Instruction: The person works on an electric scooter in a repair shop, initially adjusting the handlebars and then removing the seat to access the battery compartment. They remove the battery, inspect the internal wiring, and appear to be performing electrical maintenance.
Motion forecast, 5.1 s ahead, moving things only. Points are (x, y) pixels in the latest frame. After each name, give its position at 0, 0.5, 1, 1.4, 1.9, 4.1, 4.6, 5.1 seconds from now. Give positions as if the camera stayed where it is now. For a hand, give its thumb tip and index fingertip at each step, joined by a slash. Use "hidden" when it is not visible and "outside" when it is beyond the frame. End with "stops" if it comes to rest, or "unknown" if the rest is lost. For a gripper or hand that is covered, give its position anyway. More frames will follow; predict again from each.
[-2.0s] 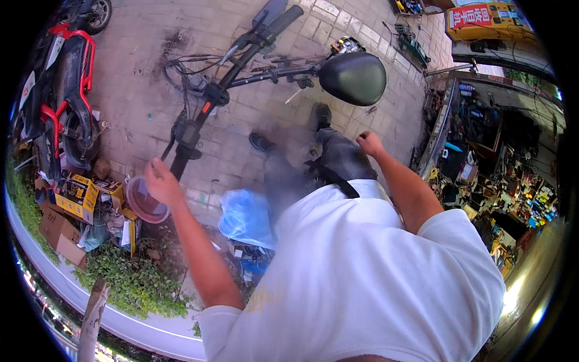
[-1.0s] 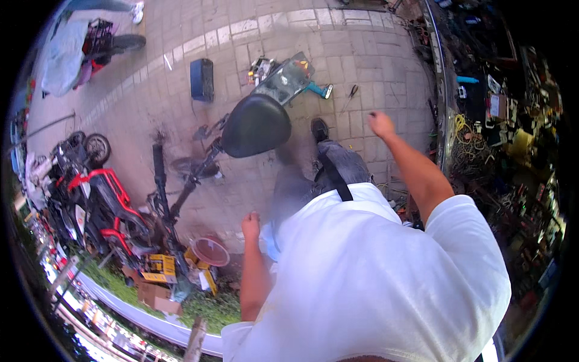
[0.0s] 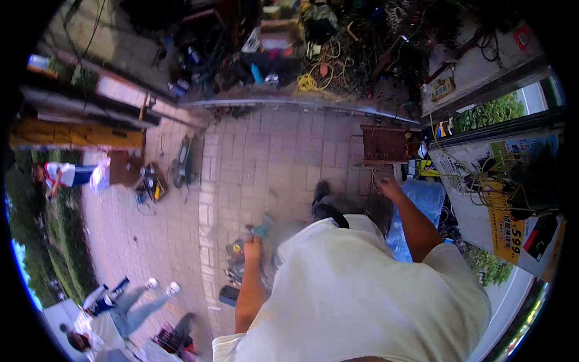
left hand: (259, 236)/(261, 239) (259, 174)/(255, 175) (263, 108)/(262, 112) (300, 101)/(299, 106) (298, 101)/(299, 107) unknown
right hand: (378, 183)/(379, 187) (471, 94)/(473, 98) unknown

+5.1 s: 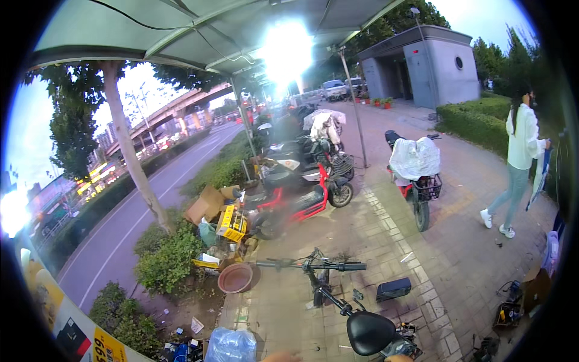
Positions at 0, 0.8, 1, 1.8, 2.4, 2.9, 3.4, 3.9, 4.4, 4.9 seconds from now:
left hand: (293, 351)/(295, 347) (303, 355)/(298, 353) (295, 351)/(291, 349) (329, 352)/(327, 348) (338, 361)/(346, 356) (338, 348)/(341, 344) (337, 353)/(341, 347) (340, 358)/(345, 355) (344, 351)/(348, 352) (345, 352)/(350, 351)
right hand: outside outside outside outside outside/(361, 361) (353, 361)/(360, 355) outside/(362, 358) outside/(345, 360) outside/(346, 352) outside/(353, 353)

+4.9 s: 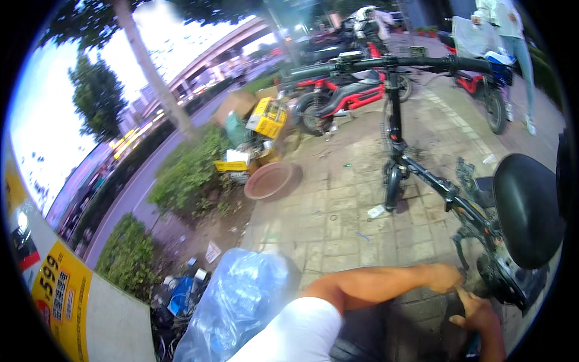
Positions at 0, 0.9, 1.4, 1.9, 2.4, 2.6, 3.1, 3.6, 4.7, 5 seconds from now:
left hand: (447, 289)/(453, 285) (447, 279)/(453, 274) (450, 281)/(456, 278) (442, 277)/(454, 273) (447, 273)/(450, 275) (447, 276)/(449, 278) (468, 278)/(466, 272) (499, 241)/(496, 240) (472, 257)/(469, 254) (454, 260)/(446, 261)
right hand: (452, 324)/(465, 288) (454, 312)/(466, 277) (455, 316)/(466, 283) (451, 312)/(459, 276) (445, 313)/(454, 277) (449, 316)/(456, 284) (458, 320)/(465, 301) (459, 319)/(465, 303) (468, 318)/(475, 301) (459, 313)/(467, 296)

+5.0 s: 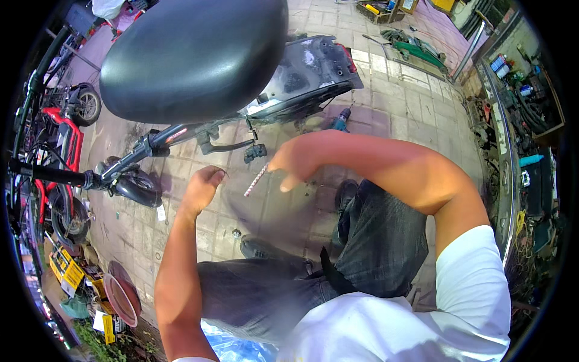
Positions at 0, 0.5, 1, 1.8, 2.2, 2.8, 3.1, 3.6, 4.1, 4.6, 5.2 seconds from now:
small round metal part: (236, 233) (236, 233) (236, 233) (236, 233) (236, 233) (236, 233) (236, 233) (236, 233) (236, 233) (241, 232) (227, 222)
small dark bolt: hidden hidden hidden hidden hidden (312, 165) (331, 180) (315, 189) (303, 199) (304, 208) (237, 204)
left hand: (225, 172)/(224, 178) (251, 156)/(256, 156) (245, 181)/(240, 171) (234, 172)/(230, 164) (224, 181)/(220, 174) (297, 264)/(289, 254) (295, 285)/(293, 273) (300, 282)/(298, 271) (229, 260)/(221, 240) (247, 231)/(234, 231) (222, 225)/(227, 217)
right hand: (288, 191)/(275, 169) (272, 192)/(250, 172) (294, 181)/(282, 159) (299, 169)/(287, 147) (302, 170)/(291, 148) (311, 172)/(312, 165) (329, 182)/(332, 176) (315, 197)/(315, 190) (301, 202)/(301, 197) (301, 212)/(300, 205) (233, 212)/(230, 207)

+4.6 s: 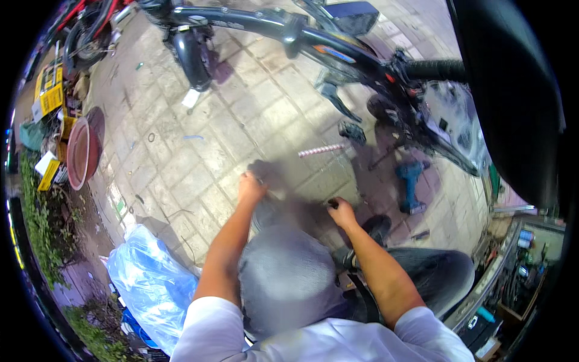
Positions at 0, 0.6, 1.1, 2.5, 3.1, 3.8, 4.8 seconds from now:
small round metal part: (259, 179) (269, 170) (208, 219) hidden hidden hidden (355, 176)
small dark bolt: (333, 205) (306, 169) hidden hidden hidden hidden hidden
left hand: (266, 184)/(252, 174) (263, 170)/(273, 165) (196, 208)/(202, 208) (376, 146)/(355, 138) (362, 168)/(338, 164) (345, 185)/(334, 163) (363, 193)/(358, 172)
right hand: (328, 206)/(331, 199) (295, 172)/(295, 164) (358, 124)/(352, 111) (385, 187)/(386, 174) (328, 223)/(323, 201) (359, 207)/(355, 187) (375, 233)/(368, 185)

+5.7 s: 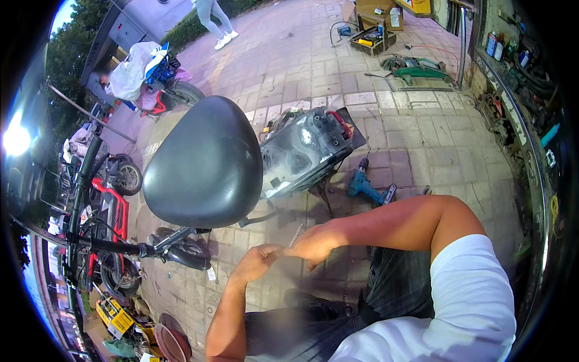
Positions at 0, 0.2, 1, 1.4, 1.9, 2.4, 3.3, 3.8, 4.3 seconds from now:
small round metal part: (270, 255) (269, 255) hidden hidden hidden (287, 243) (284, 249) (286, 245) (285, 244)
left hand: (278, 254)/(283, 251) (279, 255)/(283, 250) (276, 255)/(280, 250) (275, 255)/(280, 251) (277, 253)/(281, 251) (289, 250)/(290, 243) stops

